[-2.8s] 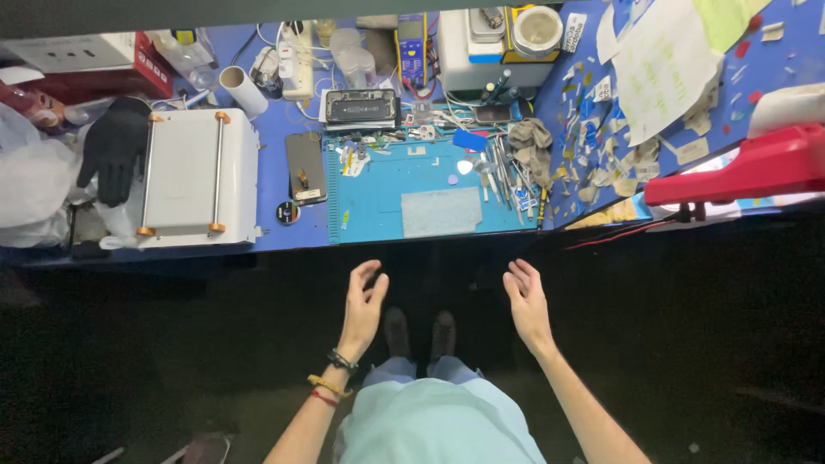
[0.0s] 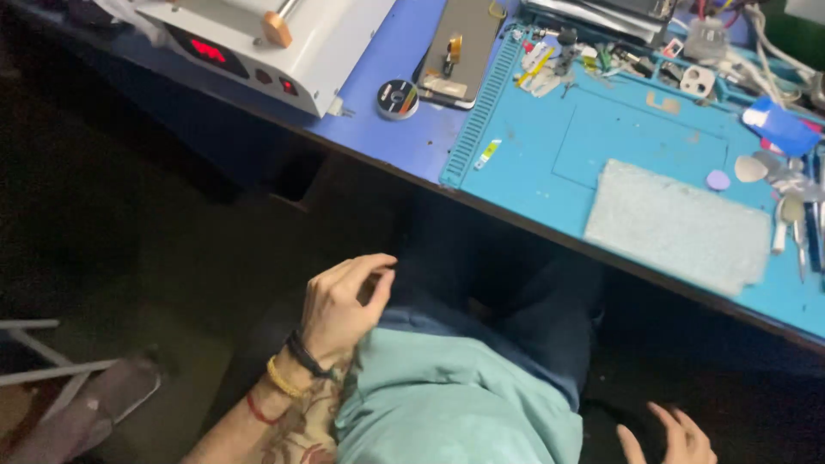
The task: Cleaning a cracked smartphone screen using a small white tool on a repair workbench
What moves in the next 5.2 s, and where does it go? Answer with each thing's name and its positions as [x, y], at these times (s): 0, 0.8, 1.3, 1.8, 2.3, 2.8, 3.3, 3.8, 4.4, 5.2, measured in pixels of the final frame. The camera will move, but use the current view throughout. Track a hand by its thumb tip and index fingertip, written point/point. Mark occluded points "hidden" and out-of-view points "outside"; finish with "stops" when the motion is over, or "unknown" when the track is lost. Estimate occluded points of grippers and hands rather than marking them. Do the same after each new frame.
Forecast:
grey-backed display panel with curled flex cable: [462, 49] [462, 49] [462, 34] outside outside [737, 43] [692, 59] [460, 26] [448, 30] [448, 30]
cracked black smartphone screen: hidden hidden hidden outside outside [469, 21] [461, 14] outside [354, 74] [612, 172]
left hand: [387, 272]/[394, 264] [481, 63]/outside [481, 66]/outside outside outside [475, 68]/[453, 8] outside outside [337, 58]/[409, 32] [631, 148]/[683, 157]

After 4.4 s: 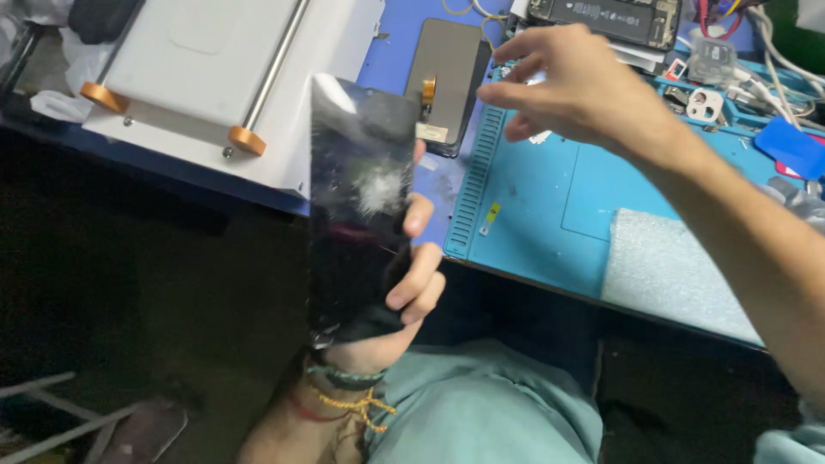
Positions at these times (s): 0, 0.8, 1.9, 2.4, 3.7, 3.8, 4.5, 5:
cracked black smartphone screen: [362, 213] [648, 256] outside [635, 251] [649, 254] stops
grey foam pad: [677, 273] [677, 273] [657, 269] [656, 252] stops
left hand: [345, 211]/[417, 151] [679, 262]/[734, 261] [610, 322]/[655, 208] [603, 338]/[577, 173] [590, 240]/[589, 221] [589, 241]/[590, 221] [614, 294]/[604, 185] [618, 291]/[641, 172]
right hand: [479, 92]/[495, 63] [689, 307]/[685, 267] outside [628, 243]/[625, 206] outside outside [786, 254]/outside [816, 263]/outside

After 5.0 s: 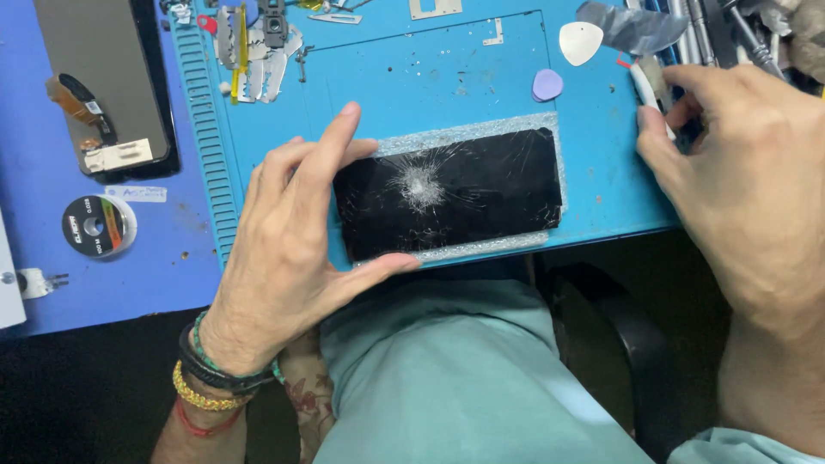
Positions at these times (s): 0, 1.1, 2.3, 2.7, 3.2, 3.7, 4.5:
cracked black smartphone screen: [449, 196] [462, 210] [415, 217] [438, 225] [423, 233] [425, 218] [428, 243]
small white brush: [648, 86] [436, 116] [543, 185] [462, 216] [521, 119] [457, 140] [460, 170]
left hand: [422, 261]/[346, 117] [416, 279]/[216, 173] [274, 100]/[453, 109] [309, 107]/[474, 118] [289, 113]/[465, 123] [297, 104]/[459, 113] [289, 136]/[466, 108]
right hand: [651, 105]/[667, 72] [453, 158]/[461, 166] [565, 189]/[581, 167] [489, 178]/[484, 175] [534, 102]/[534, 90] [466, 160]/[462, 132] [476, 157]/[466, 140]

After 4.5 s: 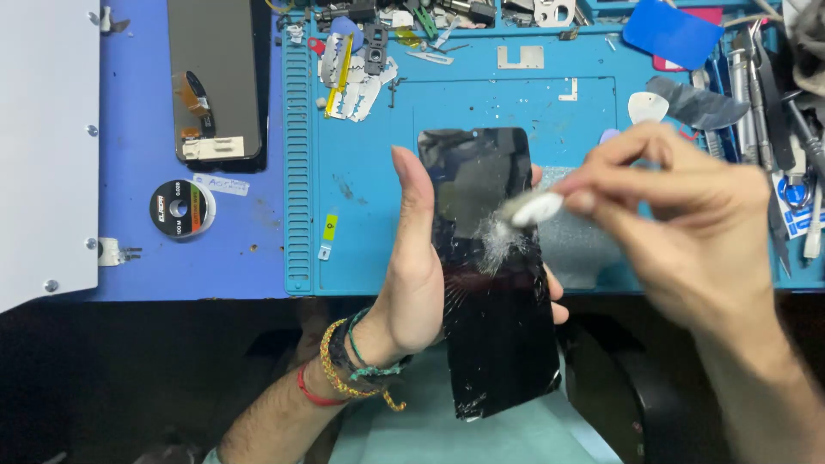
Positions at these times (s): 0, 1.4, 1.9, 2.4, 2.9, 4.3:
cracked black smartphone screen: [490, 271] [486, 281] [499, 283] [497, 297] [495, 270] [495, 271]
small white brush: [536, 209] [637, 202] [557, 235] [568, 243] [568, 210] [561, 267]
left hand: [396, 157]/[552, 156] [409, 196]/[402, 153] [419, 185]/[430, 146] [431, 215]/[423, 165] [411, 177]/[442, 144] [396, 178]/[391, 136]
right hand: [556, 200]/[550, 184] [671, 185]/[664, 176] [588, 208]/[573, 208] [602, 206]/[596, 200] [586, 203]/[583, 187] [599, 214]/[590, 205]

